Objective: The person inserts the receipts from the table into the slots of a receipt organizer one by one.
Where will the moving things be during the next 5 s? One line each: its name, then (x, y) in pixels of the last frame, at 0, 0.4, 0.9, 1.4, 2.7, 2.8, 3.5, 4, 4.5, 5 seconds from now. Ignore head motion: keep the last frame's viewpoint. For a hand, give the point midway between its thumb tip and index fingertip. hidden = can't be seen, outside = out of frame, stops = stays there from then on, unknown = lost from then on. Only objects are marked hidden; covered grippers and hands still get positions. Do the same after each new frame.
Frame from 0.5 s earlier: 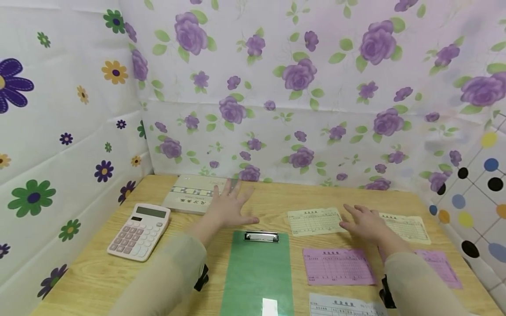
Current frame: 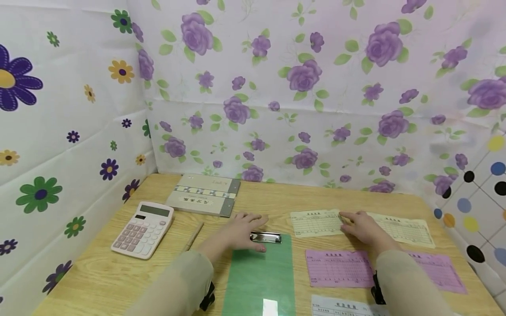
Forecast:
yellow receipt: (319, 223) (319, 222) (320, 222) (323, 225) (300, 251) (296, 252) (265, 265) (261, 263) stops
left hand: (264, 231) (262, 239) (261, 239) (262, 239) (255, 240) (255, 239) stops
right hand: (335, 218) (334, 222) (336, 222) (338, 220) (318, 237) (315, 238) (284, 250) (279, 255) (280, 260) (276, 256)

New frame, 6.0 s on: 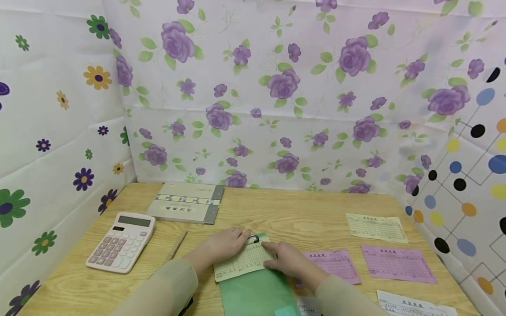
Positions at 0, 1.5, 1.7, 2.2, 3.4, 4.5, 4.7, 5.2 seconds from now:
pink receipt: (328, 266) (323, 267) (322, 267) (321, 265) (287, 258) (248, 267) stops
right hand: (259, 251) (334, 262) (333, 261) (333, 255) (300, 240) (263, 253) stops

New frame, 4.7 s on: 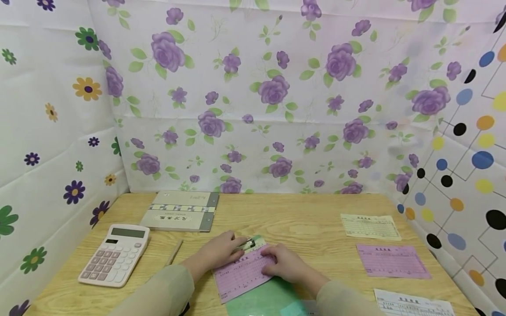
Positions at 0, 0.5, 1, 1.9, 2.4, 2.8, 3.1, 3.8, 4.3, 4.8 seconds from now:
white receipt: (311, 309) (311, 309) (311, 309) (311, 309) (311, 309) (311, 309) (336, 312) (331, 301) (331, 288) (330, 272)
right hand: (257, 259) (257, 257) (256, 254) (256, 250) (290, 250) (320, 273) (331, 290) (333, 282) (336, 275) (340, 267)

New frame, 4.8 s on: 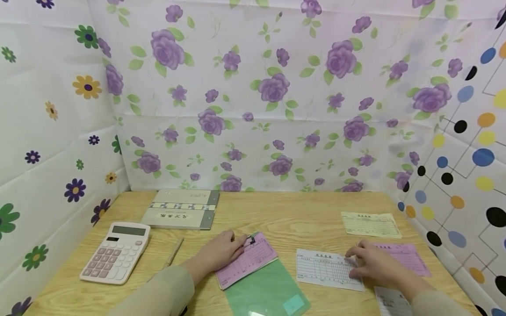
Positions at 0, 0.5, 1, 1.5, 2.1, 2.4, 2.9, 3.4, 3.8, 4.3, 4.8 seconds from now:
white receipt: (330, 269) (328, 267) (328, 264) (325, 261) (324, 258) (324, 255) (309, 238) (274, 265) (254, 269) (247, 270) (246, 268)
right hand: (340, 265) (342, 269) (340, 267) (339, 259) (339, 249) (337, 244) (325, 225) (288, 244) (270, 250) (261, 252) (259, 253)

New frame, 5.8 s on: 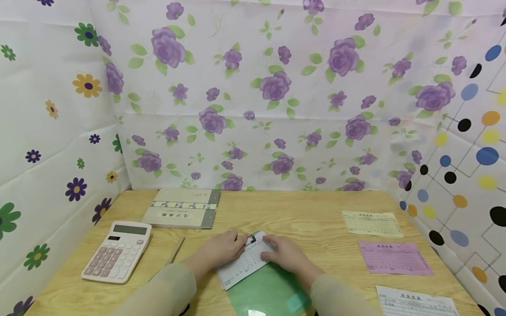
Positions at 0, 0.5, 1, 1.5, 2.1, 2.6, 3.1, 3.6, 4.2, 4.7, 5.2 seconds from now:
white receipt: (417, 303) (417, 303) (417, 303) (417, 303) (400, 305) (374, 300) (356, 294) (345, 285) (344, 283) (339, 285) (339, 285)
right hand: (258, 244) (287, 243) (319, 253) (356, 271) (375, 287) (342, 275) (324, 269) (314, 260) (352, 273) (354, 280) (353, 281)

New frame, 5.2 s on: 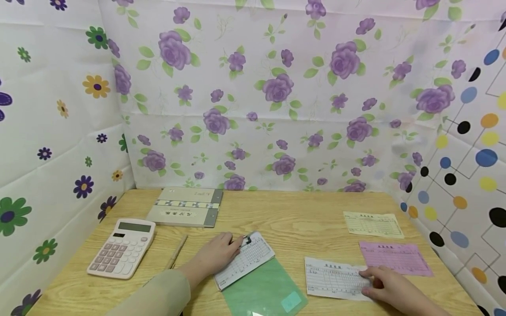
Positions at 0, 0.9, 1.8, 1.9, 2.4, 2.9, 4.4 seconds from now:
white receipt: (339, 279) (337, 275) (340, 278) (340, 278) (338, 279) (335, 260) (253, 268)
right hand: (354, 280) (356, 275) (359, 271) (359, 272) (352, 269) (350, 246) (267, 245)

